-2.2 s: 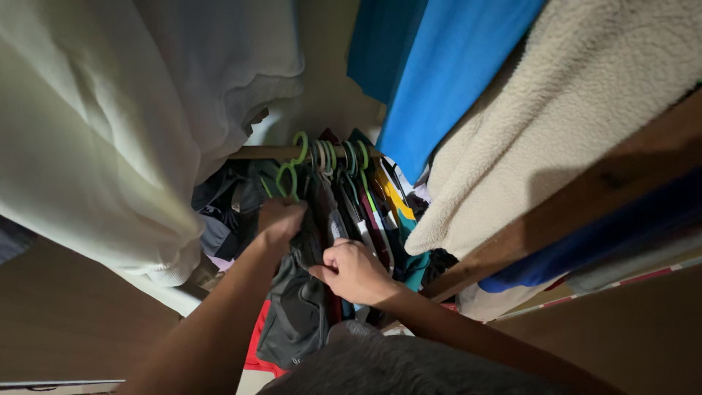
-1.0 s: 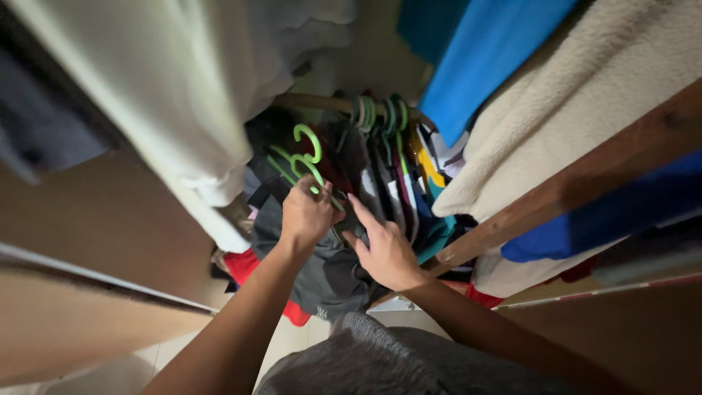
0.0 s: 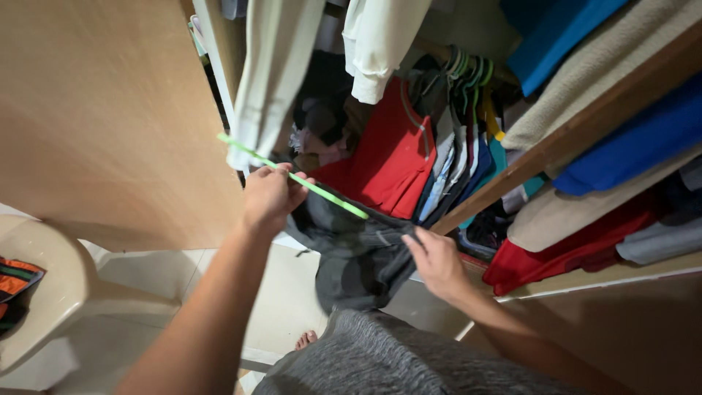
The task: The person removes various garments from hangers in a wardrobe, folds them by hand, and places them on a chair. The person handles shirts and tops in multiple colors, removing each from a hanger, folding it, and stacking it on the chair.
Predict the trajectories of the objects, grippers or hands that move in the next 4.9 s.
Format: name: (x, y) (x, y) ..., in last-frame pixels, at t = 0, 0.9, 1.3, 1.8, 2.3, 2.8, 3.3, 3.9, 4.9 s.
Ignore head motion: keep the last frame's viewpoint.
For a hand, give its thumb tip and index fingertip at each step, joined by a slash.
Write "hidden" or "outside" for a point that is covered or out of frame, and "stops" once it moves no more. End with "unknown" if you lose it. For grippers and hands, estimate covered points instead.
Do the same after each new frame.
dark gray shorts: (356, 250) (411, 258) (405, 230) (410, 219) (412, 212) (390, 223) (369, 233) (305, 268) outside
green plastic hanger: (294, 178) (399, 147) (388, 115) (367, 108) (371, 117) (385, 130) stops
left hand: (281, 166)/(290, 167) (382, 157)/(380, 169) (381, 122)/(377, 122) (360, 110)/(356, 110) (365, 120)/(363, 118) (355, 238)/(370, 189) (334, 229)/(325, 221) (285, 239)/(302, 234) outside
right hand: (405, 235)/(416, 238) (419, 211)/(420, 211) (423, 199)/(430, 203) (432, 187)/(433, 192) (437, 179)/(436, 185) (407, 178)/(406, 177) (405, 172)/(403, 175) (299, 266)/(306, 224) outside

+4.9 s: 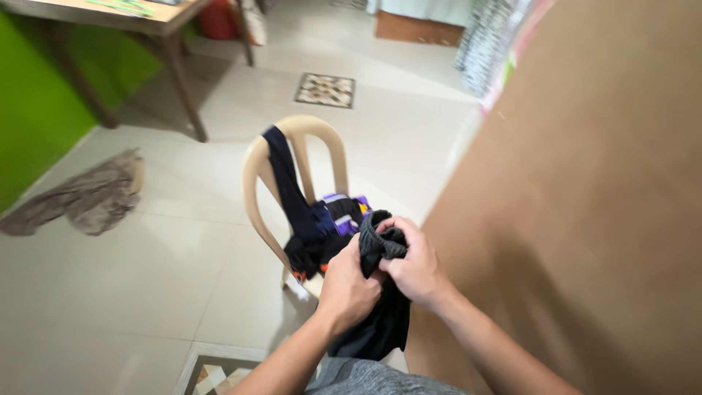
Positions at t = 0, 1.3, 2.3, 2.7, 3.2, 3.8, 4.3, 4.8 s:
dark gray shorts: (381, 287) (346, 187) hidden hidden hidden hidden hidden hidden
left hand: (385, 262)/(380, 231) (416, 226)/(414, 252) outside outside outside outside outside outside
right hand: (382, 261)/(381, 233) (424, 251)/(417, 258) outside outside outside outside outside outside

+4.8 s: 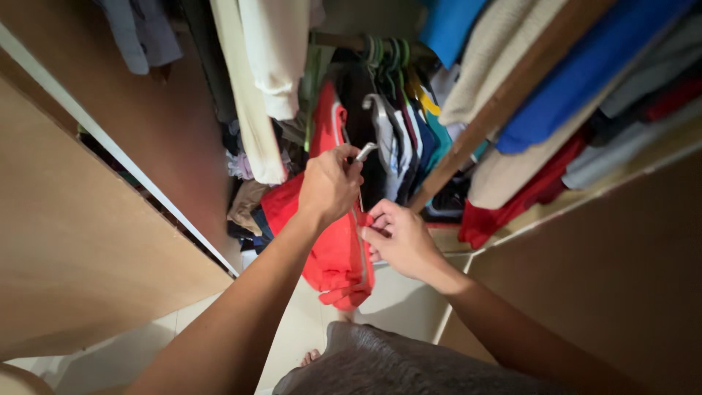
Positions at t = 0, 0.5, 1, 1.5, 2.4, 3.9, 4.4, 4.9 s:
red shorts with gray stripe: (335, 236) (377, 266) (396, 256) (408, 269) (435, 296) (386, 214) (361, 249) (330, 281)
white wire hanger: (356, 170) (374, 189) (357, 192) (383, 173) (377, 211) (314, 97) hidden hidden
left hand: (358, 162)/(358, 155) (387, 177)/(377, 176) (369, 182)/(360, 184) (364, 172)/(367, 188) (389, 188)/(393, 184) (324, 139)/(330, 119) (354, 237)/(356, 228) (282, 266)/(274, 250)
right hand: (362, 230)/(366, 225) (421, 257)/(430, 244) (466, 241)/(464, 225) (467, 237)/(458, 232) (448, 248)/(450, 247) (407, 170)/(402, 169) (410, 213)/(404, 214) (373, 237)/(377, 222)

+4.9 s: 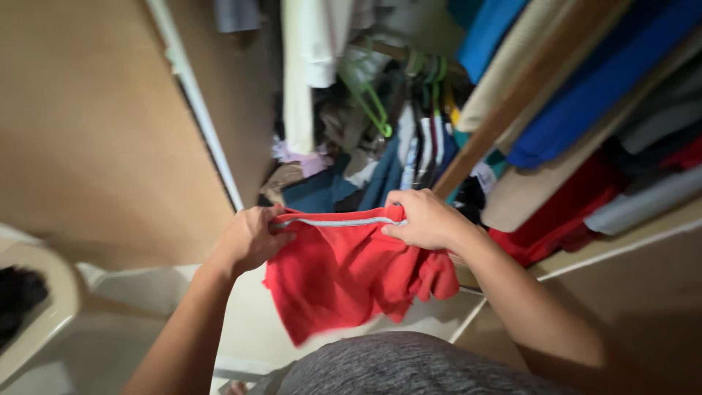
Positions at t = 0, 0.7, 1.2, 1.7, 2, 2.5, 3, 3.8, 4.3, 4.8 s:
red shorts with gray stripe: (346, 269) (207, 292) (130, 330) (7, 354) (56, 352) outside outside hidden hidden hidden
dark teal garment: (346, 187) (346, 187) (346, 187) (346, 187) (346, 187) (346, 187) (346, 187) (346, 187) (346, 187) (359, 109)
left hand: (289, 238)/(287, 222) (72, 308)/(101, 289) outside outside outside outside (184, 158)/(198, 159) (365, 88)/(369, 100) (398, 94)/(391, 84) (396, 74)/(398, 77)
right hand: (387, 231)/(396, 217) (202, 256)/(182, 259) outside outside outside (12, 270)/(22, 275) (200, 174)/(207, 184) (421, 116)/(437, 106) (393, 118)/(392, 113) (415, 108)/(420, 104)

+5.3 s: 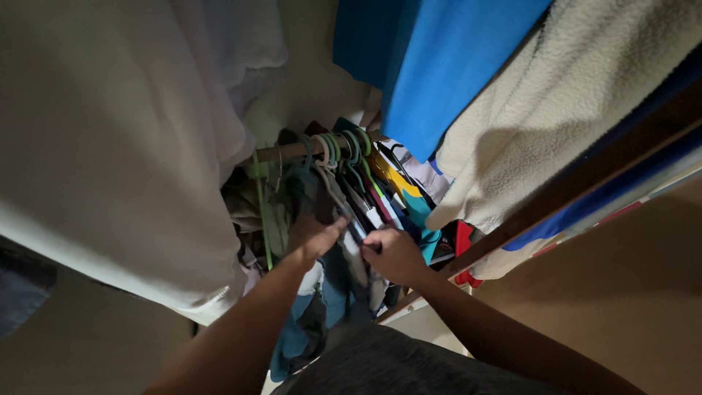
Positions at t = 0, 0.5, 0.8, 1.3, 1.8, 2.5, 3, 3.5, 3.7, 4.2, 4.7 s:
light blue patterned shorts: (373, 274) (373, 274) (373, 274) (353, 280) (352, 289) (351, 287) (348, 300) (332, 310) (340, 315) (352, 315) (348, 315)
beige plastic hanger: (332, 187) (332, 187) (332, 187) (338, 198) (343, 193) (334, 188) (331, 201) (298, 213) (295, 220) (296, 228) (294, 222)
dark teal garment: (307, 302) (288, 333) (290, 340) (308, 380) stops
light gray garment: (342, 241) (285, 256) (275, 292) (259, 315) stops
left hand: (346, 217)/(334, 218) (263, 235)/(249, 242) (257, 239)/(247, 244) (358, 218)/(347, 223) (352, 207)/(351, 215) (347, 185)/(357, 192) (342, 214)/(344, 215) (310, 211)/(309, 217) (299, 216)/(301, 220) (301, 223)/(301, 222) (298, 217)/(300, 227)
right hand: (363, 251)/(364, 251) (371, 246)/(384, 238) (364, 249)/(366, 238) (359, 257)/(354, 225) (348, 257)/(349, 236) (349, 225)/(353, 232) (350, 271)/(364, 280) (353, 327)/(380, 326) (369, 339)/(395, 330) (388, 336)/(404, 323) (373, 310)/(372, 296)

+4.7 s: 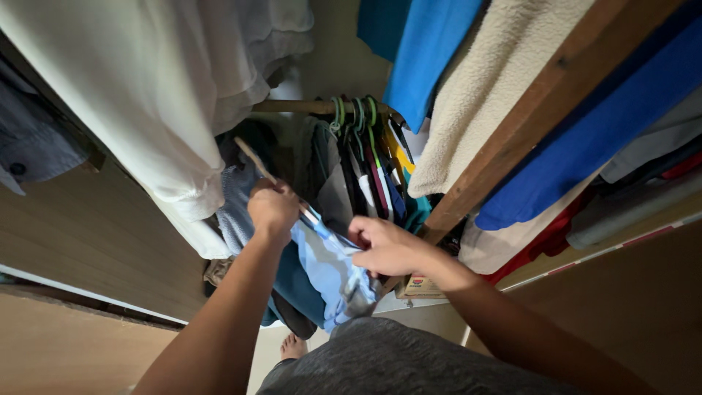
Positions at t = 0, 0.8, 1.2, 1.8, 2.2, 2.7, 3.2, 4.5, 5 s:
light blue patterned shorts: (335, 272) (322, 275) (329, 261) (326, 262) (323, 268) (327, 259) (322, 275) (307, 266) (304, 280)
beige plastic hanger: (280, 187) (266, 197) (263, 192) (265, 194) (269, 200) (268, 197) (276, 207) (308, 192) (274, 206)
left hand: (283, 181)/(286, 191) (271, 208)/(270, 205) (271, 188)/(271, 195) (264, 190)/(267, 186) (274, 199)/(272, 204) (272, 195)/(280, 196) (280, 203)/(288, 213) (300, 211)/(303, 203) (274, 199)/(271, 195)
right hand: (356, 261)/(355, 248) (329, 273)/(371, 279) (340, 228)/(343, 232) (346, 246)/(330, 233) (346, 263)/(333, 254) (331, 224)/(345, 230) (317, 257)/(341, 262) (315, 171)/(315, 172) (295, 263)/(335, 262)

